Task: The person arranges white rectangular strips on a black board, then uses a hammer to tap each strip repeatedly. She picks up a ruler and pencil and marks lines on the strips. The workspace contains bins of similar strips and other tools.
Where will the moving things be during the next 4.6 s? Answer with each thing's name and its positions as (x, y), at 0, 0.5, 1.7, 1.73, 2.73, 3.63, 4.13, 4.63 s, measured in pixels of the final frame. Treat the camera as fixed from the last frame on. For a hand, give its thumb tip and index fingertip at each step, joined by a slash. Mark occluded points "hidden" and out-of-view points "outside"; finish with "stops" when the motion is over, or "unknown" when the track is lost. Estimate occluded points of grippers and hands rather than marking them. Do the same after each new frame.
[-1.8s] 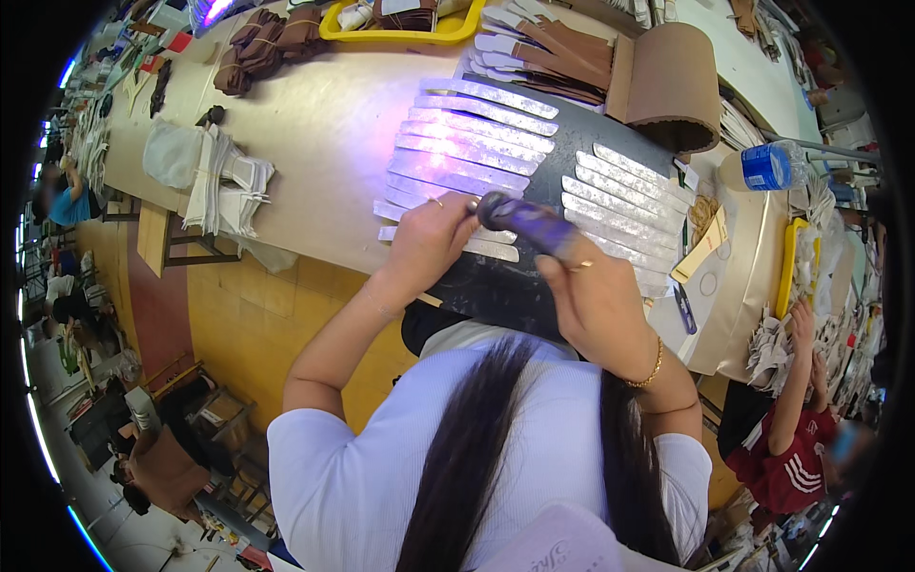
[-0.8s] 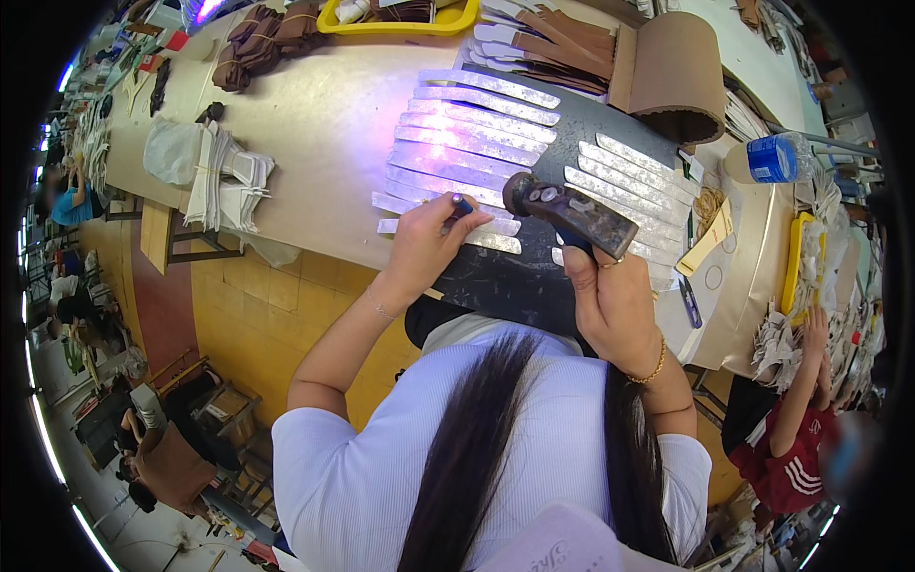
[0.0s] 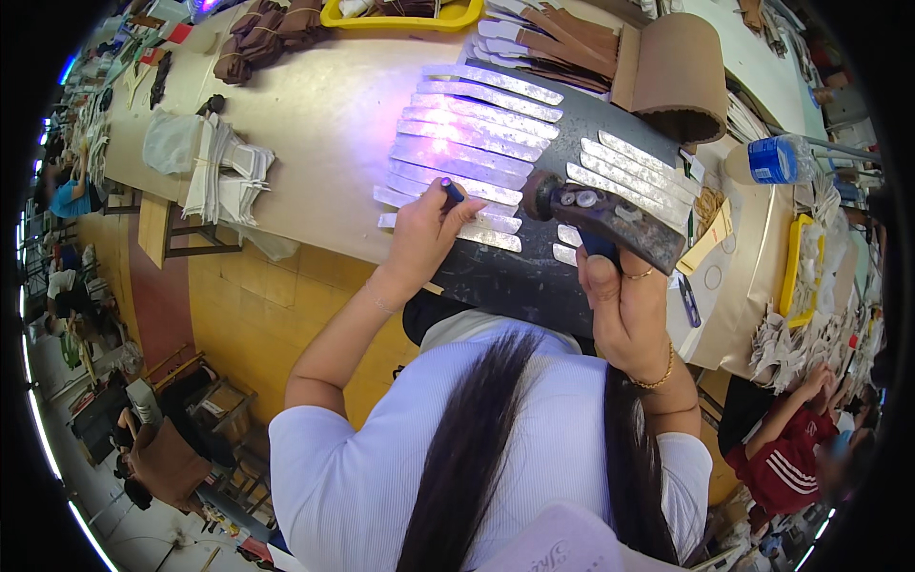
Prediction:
hammer with blue handle: (600, 233) (591, 231) (582, 232) (568, 232) (587, 250) (674, 292) (680, 299) (683, 299)
blue metal hole punch: (453, 193) (459, 215) (463, 228) (460, 228) (429, 250) (453, 228) (450, 231) (455, 220)
silvery white strip: (457, 230) (457, 230) (457, 230) (457, 230) (487, 253) (609, 302) (606, 300) (606, 288)
silvery white strip: (478, 220) (478, 220) (478, 220) (478, 220) (478, 220) (456, 214) stops
left hand: (471, 206)/(464, 199) (478, 225)/(472, 222) (484, 234)/(466, 230) (481, 232)/(465, 230) (489, 253)/(481, 240) (467, 226)/(466, 213) (468, 230)/(465, 215) (474, 227)/(470, 200)
right hand: (580, 264)/(578, 219) (580, 264)/(573, 220) (543, 264)/(562, 241) (536, 262)/(555, 237) (532, 305)/(559, 256) (657, 300)/(666, 281) (659, 299)/(665, 290) (663, 297)/(671, 287)

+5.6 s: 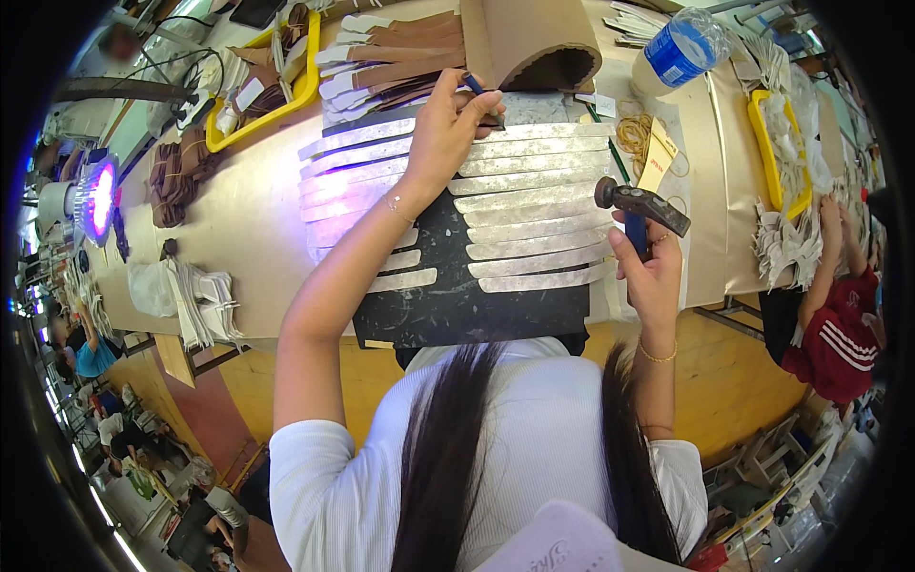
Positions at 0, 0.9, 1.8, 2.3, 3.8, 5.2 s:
hammer with blue handle: (636, 226) (596, 125) (618, 158) (611, 168) (602, 156) (614, 159)
blue metal hole punch: (478, 90) (521, 116) (426, 103) (470, 116) (471, 138) (469, 134)
left hand: (493, 92)/(482, 91) (525, 131)/(518, 115) (453, 109)/(440, 94) (490, 136)/(478, 122) (493, 153)/(483, 144) (496, 153)/(478, 147)
right hand: (611, 231)/(618, 209) (574, 148)/(585, 119) (600, 177)/(607, 147) (596, 189)/(602, 159) (584, 183)/(588, 153) (592, 186)/(594, 162)

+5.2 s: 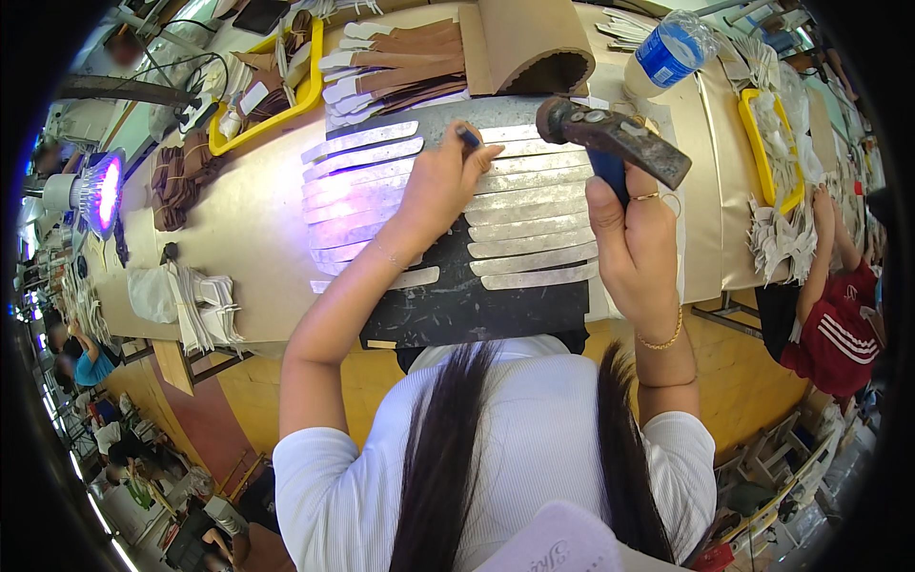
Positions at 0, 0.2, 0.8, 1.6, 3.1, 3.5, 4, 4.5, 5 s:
hammer with blue handle: (609, 154) (610, 163) (604, 171) (623, 183) (586, 208) (631, 210) (620, 213) (571, 233) (621, 225)
blue metal hole punch: (469, 137) (468, 142) (468, 162) (459, 153) (495, 188) (478, 180) (488, 191) stops
left hand: (496, 155)/(478, 150) (496, 153)/(478, 151) (490, 177)/(478, 169) (485, 168)/(472, 169) (504, 199)/(490, 186) (501, 195)/(485, 189) (508, 209)/(492, 198) (517, 222)/(503, 209) (508, 204)/(485, 197)
right hand: (589, 179)/(590, 158) (586, 188)/(587, 171) (583, 197)/(582, 182) (597, 211)/(602, 172) (573, 239)/(575, 202) (601, 238)/(601, 213) (595, 242)/(593, 223) (567, 260)/(567, 212) (593, 251)/(595, 229)

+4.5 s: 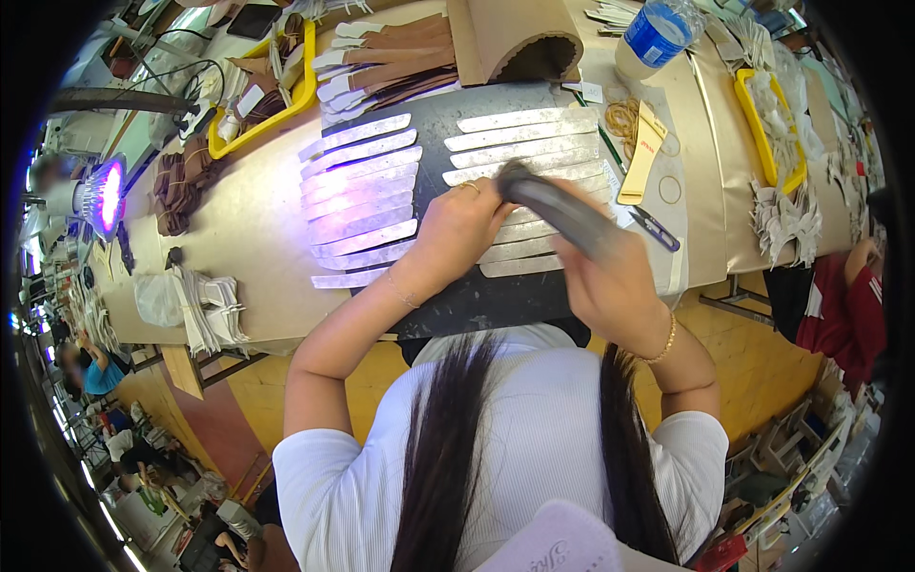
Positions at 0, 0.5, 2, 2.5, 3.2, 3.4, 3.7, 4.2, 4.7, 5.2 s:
hammer with blue handle: (563, 213) (613, 200) (573, 225) (619, 228) (611, 226) (629, 243) (567, 246) (636, 248) (621, 247) (650, 322)
blue metal hole punch: (479, 179) (476, 178) (506, 206) (477, 192) (486, 218) (498, 224) (492, 224) (482, 223) (490, 231) (517, 254)
left hand: (512, 209)/(498, 197) (502, 191)/(480, 186) (518, 217)/(499, 203) (505, 212)/(483, 206) (507, 230)/(491, 222) (510, 238)/(496, 224) (508, 239)/(494, 224) (511, 234)/(487, 226) (513, 247)/(491, 238) (521, 260)/(511, 247)
right hand: (561, 241)/(557, 193) (585, 229)/(587, 207) (567, 259)/(564, 212) (590, 261)/(588, 232) (588, 260)/(583, 233) (586, 281)/(585, 235) (570, 283)/(562, 229) (600, 283)/(600, 250) (588, 284)/(586, 255) (570, 318)/(570, 259)

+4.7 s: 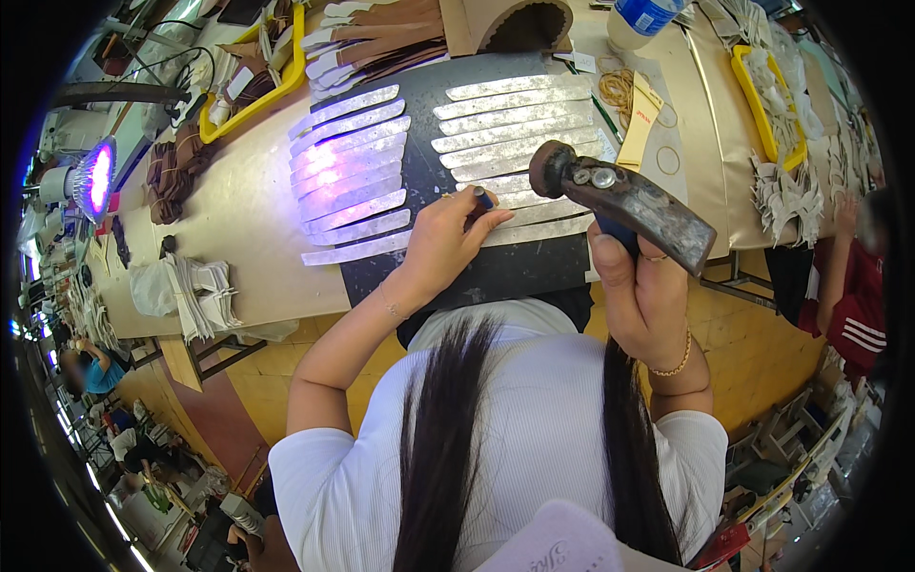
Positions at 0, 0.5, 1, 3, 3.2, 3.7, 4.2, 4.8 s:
hammer with blue handle: (620, 210) (654, 292) (723, 170) (710, 192) stops
blue metal hole punch: (483, 199) (510, 221) (479, 208) hidden hidden (659, 161) stops
green pencil: (602, 113) (602, 113) (602, 113) (596, 99) (655, 124) (653, 198) (629, 194) (717, 222)
yellow template ruler: (639, 124) (639, 124) (639, 124) (639, 124) (639, 124) (639, 124) (639, 124) (617, 133)
left hand: (507, 217)/(485, 209) (516, 229)/(505, 216) (500, 216)/(479, 211) (536, 197)/(526, 126) (528, 206)/(502, 136) (532, 195)/(511, 130) (542, 195)/(519, 132) (552, 204)/(531, 132)
right hand: (586, 244)/(583, 214) (568, 283)/(565, 217) (706, 174)/(715, 166) (597, 122)/(608, 121) (645, 157)/(641, 139) (616, 205)/(633, 202) (606, 212)/(615, 199) (665, 232)/(698, 232)

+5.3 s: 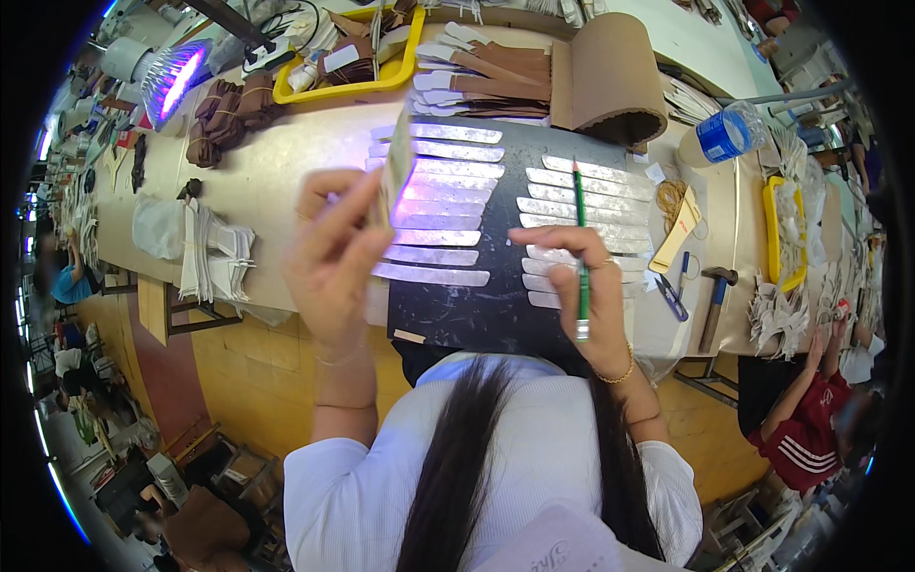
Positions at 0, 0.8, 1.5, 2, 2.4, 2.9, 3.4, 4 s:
green pencil: (582, 250) (600, 190) (601, 170) (594, 154) (543, 134) (511, 127) (523, 123) (604, 168)
yellow template ruler: (396, 169) (444, 141) (442, 139) (438, 141) (437, 141) (463, 144) (466, 145) (426, 150)
left hand: (393, 233)/(389, 171) (438, 152)/(447, 136) (443, 151)/(452, 136) (448, 148)/(455, 138) (448, 146)/(453, 142) (449, 147)/(453, 141) (452, 146)/(456, 139) (430, 159)/(438, 142)
right hand: (544, 271)/(546, 245) (580, 181)/(586, 162) (585, 168)/(590, 149) (574, 154)/(582, 132) (504, 135)/(504, 132) (466, 129)/(476, 131) (478, 126)/(486, 129) (555, 150)/(579, 156)

